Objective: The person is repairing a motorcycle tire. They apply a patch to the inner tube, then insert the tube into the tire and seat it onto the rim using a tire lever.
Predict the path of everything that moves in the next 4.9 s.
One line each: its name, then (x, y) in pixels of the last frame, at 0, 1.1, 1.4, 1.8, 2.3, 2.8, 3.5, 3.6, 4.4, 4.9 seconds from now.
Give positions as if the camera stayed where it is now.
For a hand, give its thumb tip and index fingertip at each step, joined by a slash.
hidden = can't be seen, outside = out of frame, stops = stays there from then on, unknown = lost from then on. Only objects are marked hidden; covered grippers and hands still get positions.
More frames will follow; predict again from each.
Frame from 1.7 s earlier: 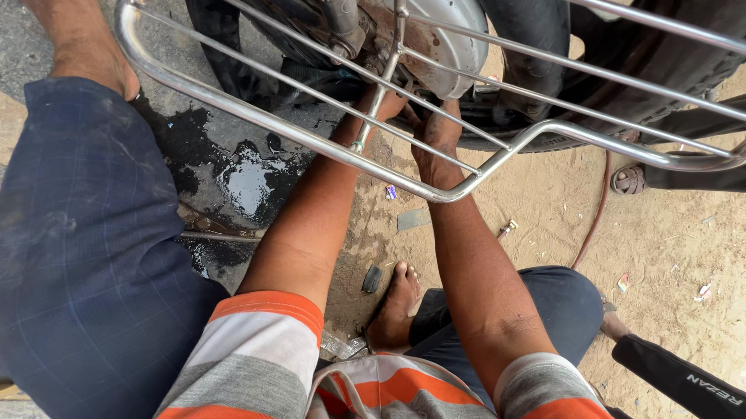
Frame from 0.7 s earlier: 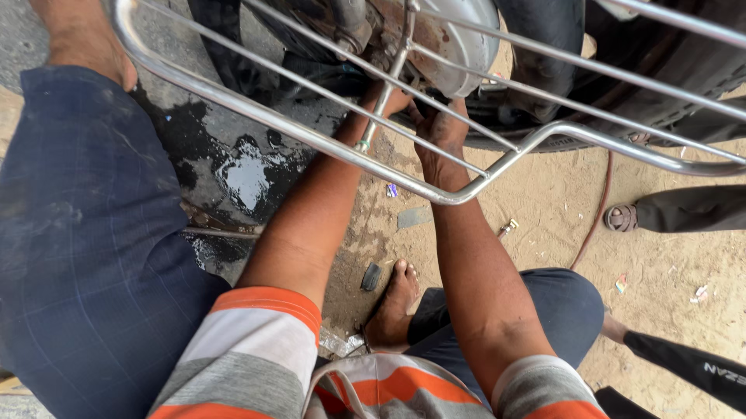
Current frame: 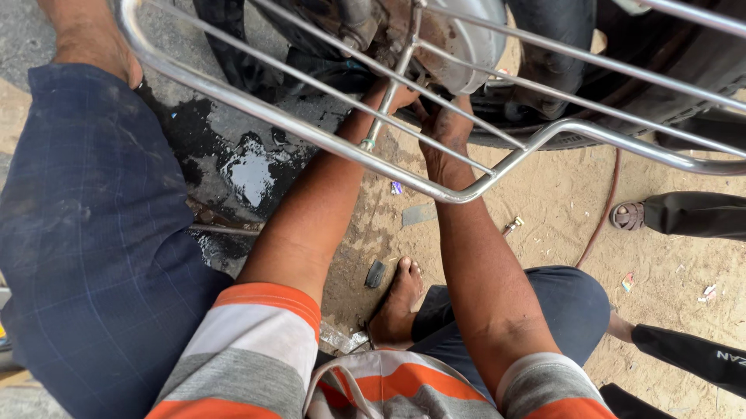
motorcycle rear wheel with black tire: (606, 79) (606, 79) (606, 79) (606, 79) (606, 79) (606, 79) (562, 132) (562, 127) (595, 132) (556, 144)
black rubber inner tube: (245, 58) (248, 62) (245, 62) (249, 63) (259, 72) (273, 84) (294, 76) (291, 65) (293, 59) (293, 76)
left hand: (436, 84)/(425, 75) (441, 80)/(428, 73) (440, 83)/(426, 81) (434, 82)/(423, 76) (410, 105)/(408, 107) (396, 133)/(391, 98) (351, 98)/(335, 66) (352, 87)/(348, 65) (362, 91)/(367, 77) (357, 89)/(362, 75)
right hand: (462, 79)/(446, 74) (464, 78)/(450, 73) (465, 78)/(446, 73) (466, 77)/(450, 75) (437, 79)/(434, 73) (438, 129)/(448, 117) (423, 160)/(417, 129) (420, 148)/(419, 118) (414, 140)/(425, 126) (402, 149)/(433, 108)

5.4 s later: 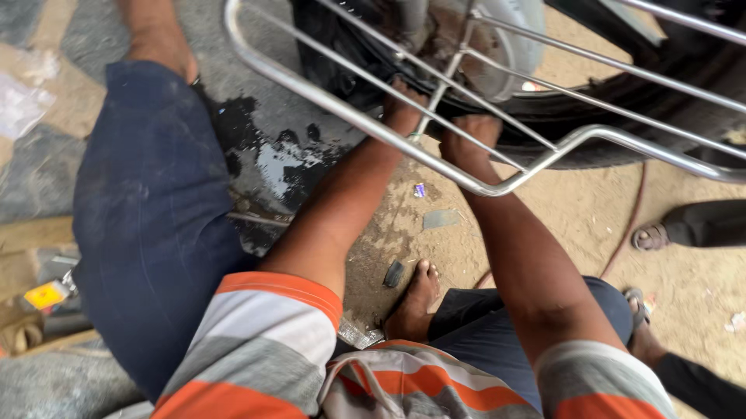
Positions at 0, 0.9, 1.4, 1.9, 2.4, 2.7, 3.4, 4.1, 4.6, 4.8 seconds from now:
motorcycle rear wheel with black tire: (594, 105) (591, 90) (603, 92) (588, 98) (578, 108) (583, 115) (578, 106) (589, 114) (598, 105) (620, 104)
black rubber inner tube: (344, 68) (327, 42) (411, 105) (410, 98) (413, 94) (419, 96) (359, 69) (315, 29) (332, 12) (347, 16)
left hand: (422, 92)/(417, 84) (365, 80)/(348, 65) (376, 34)/(350, 19) outside (396, 112)/(373, 87) (410, 90)/(413, 55) (416, 107)/(417, 98) (420, 115)/(431, 103) (421, 117)/(439, 97) (412, 88)/(406, 71)
right hand: (451, 134)/(461, 133) (408, 117)/(421, 97) (531, 110)/(557, 109) (467, 168)/(466, 141) (460, 124)/(471, 116) (442, 155)/(459, 130) (446, 143)/(463, 134) (463, 136)/(469, 130) (476, 129)/(485, 112) (438, 128)/(451, 106)

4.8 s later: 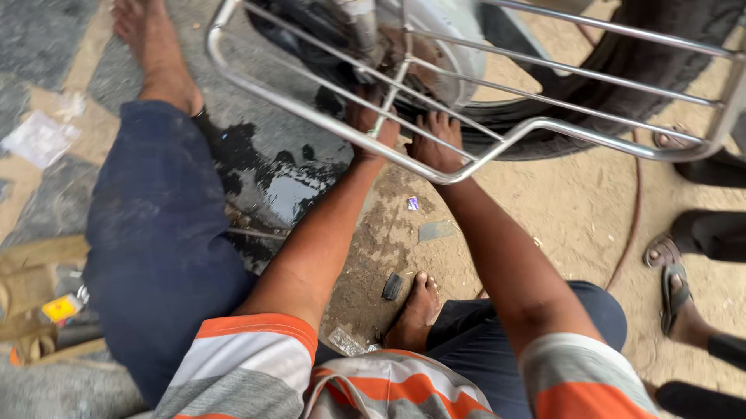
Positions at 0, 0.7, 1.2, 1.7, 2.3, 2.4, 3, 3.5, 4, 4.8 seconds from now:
motorcycle rear wheel with black tire: (565, 105) (549, 97) (530, 109) (534, 118) (546, 121) (542, 121) (553, 114) (533, 114) (550, 107) (533, 109)
black rubber inner tube: (321, 52) (360, 110) (371, 123) (375, 112) (392, 116) (388, 117) (388, 100) (374, 100) hidden hidden
left hand: (388, 109)/(381, 94) (339, 77)/(311, 63) (284, 75)/(288, 86) (371, 133)/(360, 107) (373, 125)/(383, 104) (377, 129)/(382, 107) (396, 130)/(391, 130) (395, 139)/(420, 126) (398, 137)/(407, 115) (322, 121)/(318, 108)
right hand: (419, 144)/(428, 122) (467, 145)/(485, 126) (427, 182)/(431, 169) (413, 147)/(423, 130) (396, 180)/(412, 137) (399, 168)/(415, 124) (418, 148)/(421, 148) (452, 154)/(457, 135) (456, 149)/(462, 132) (420, 146)/(443, 134)

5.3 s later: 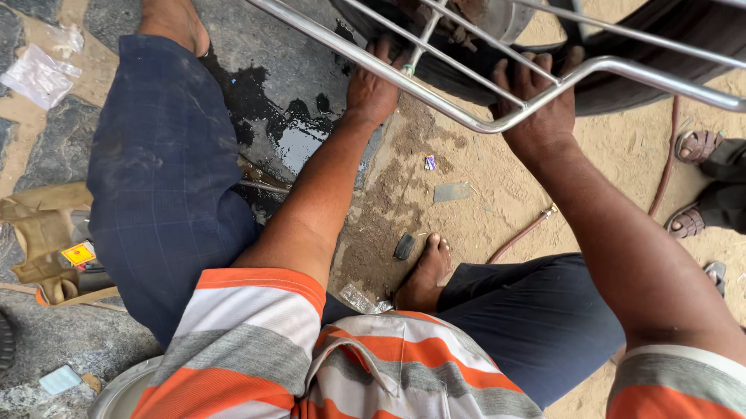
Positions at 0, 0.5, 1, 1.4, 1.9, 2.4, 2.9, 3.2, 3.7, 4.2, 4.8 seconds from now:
motorcycle rear wheel with black tire: (589, 64) (560, 83) (556, 86) (552, 88) (557, 74) (580, 64) (605, 61) (581, 63) (569, 70) (579, 56) (581, 54)
left hand: (390, 77)/(402, 45) (424, 89)/(438, 65) (425, 108)/(434, 81) (418, 92)/(427, 76) (428, 91)/(420, 81) (411, 68)/(408, 58) (394, 70)/(399, 55) (408, 64)/(416, 41) (403, 72)/(404, 56) (403, 55)/(399, 45) (412, 81)/(406, 77)
right hand: (497, 101)/(502, 63) (535, 88)/(541, 69) (492, 114)/(493, 60) (479, 113)/(498, 69) (481, 101)/(487, 79) (471, 98)/(474, 86) (443, 97)/(452, 91) (425, 93)/(430, 66) (469, 101)/(478, 99) (439, 80)/(445, 84) (457, 116)/(457, 103)

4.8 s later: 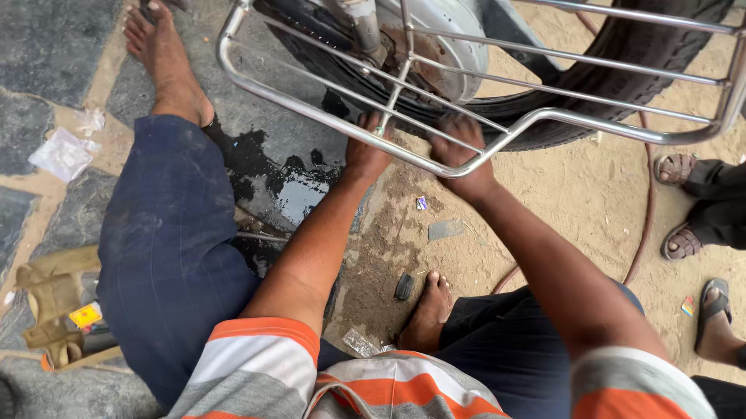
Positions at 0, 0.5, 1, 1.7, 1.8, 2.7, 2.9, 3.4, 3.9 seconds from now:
motorcycle rear wheel with black tire: (536, 99) (545, 96) (534, 100) (524, 113) (522, 117) (527, 116) (532, 109) (529, 97) (515, 113)
left hand: (392, 132)/(386, 129) (384, 148)/(382, 144) (390, 114)/(383, 102) (398, 162)/(399, 140) (412, 168)/(418, 145) (401, 132)/(404, 121) (394, 130)/(401, 123) (395, 123)/(404, 110) (388, 151)/(389, 128)
right hand: (433, 161)/(432, 149) (449, 205)/(458, 195) (477, 151)/(461, 123) (443, 248)/(442, 247) (490, 192)/(485, 180) (441, 160)/(451, 139) (431, 151)/(440, 133) (429, 132)/(434, 126) (418, 208)/(427, 204)

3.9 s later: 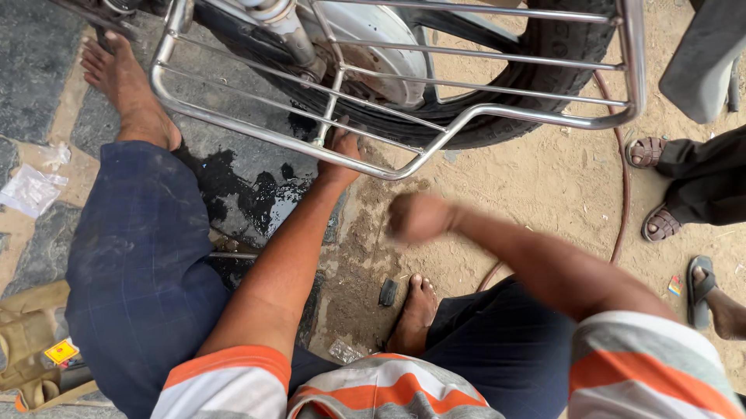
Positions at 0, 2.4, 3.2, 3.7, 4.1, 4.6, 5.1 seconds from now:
motorcycle rear wheel with black tire: (484, 99) (480, 97) (465, 113) (438, 98) (443, 118) (453, 110) (432, 105)
metal tire lever: hidden hidden hidden outside (441, 317) (363, 141) (386, 132)
left hand: (363, 148)/(362, 125) (201, 305)/(214, 315) (187, 300)/(179, 302) outside (450, 326)/(433, 318) (378, 129)/(370, 121) (386, 132)/(378, 127)
right hand: (391, 199)/(401, 195) (529, 108)/(546, 83) (496, 128)/(528, 96) (473, 126)/(542, 83) (514, 108)/(543, 84) (509, 118)/(540, 82) (490, 111)/(520, 89)

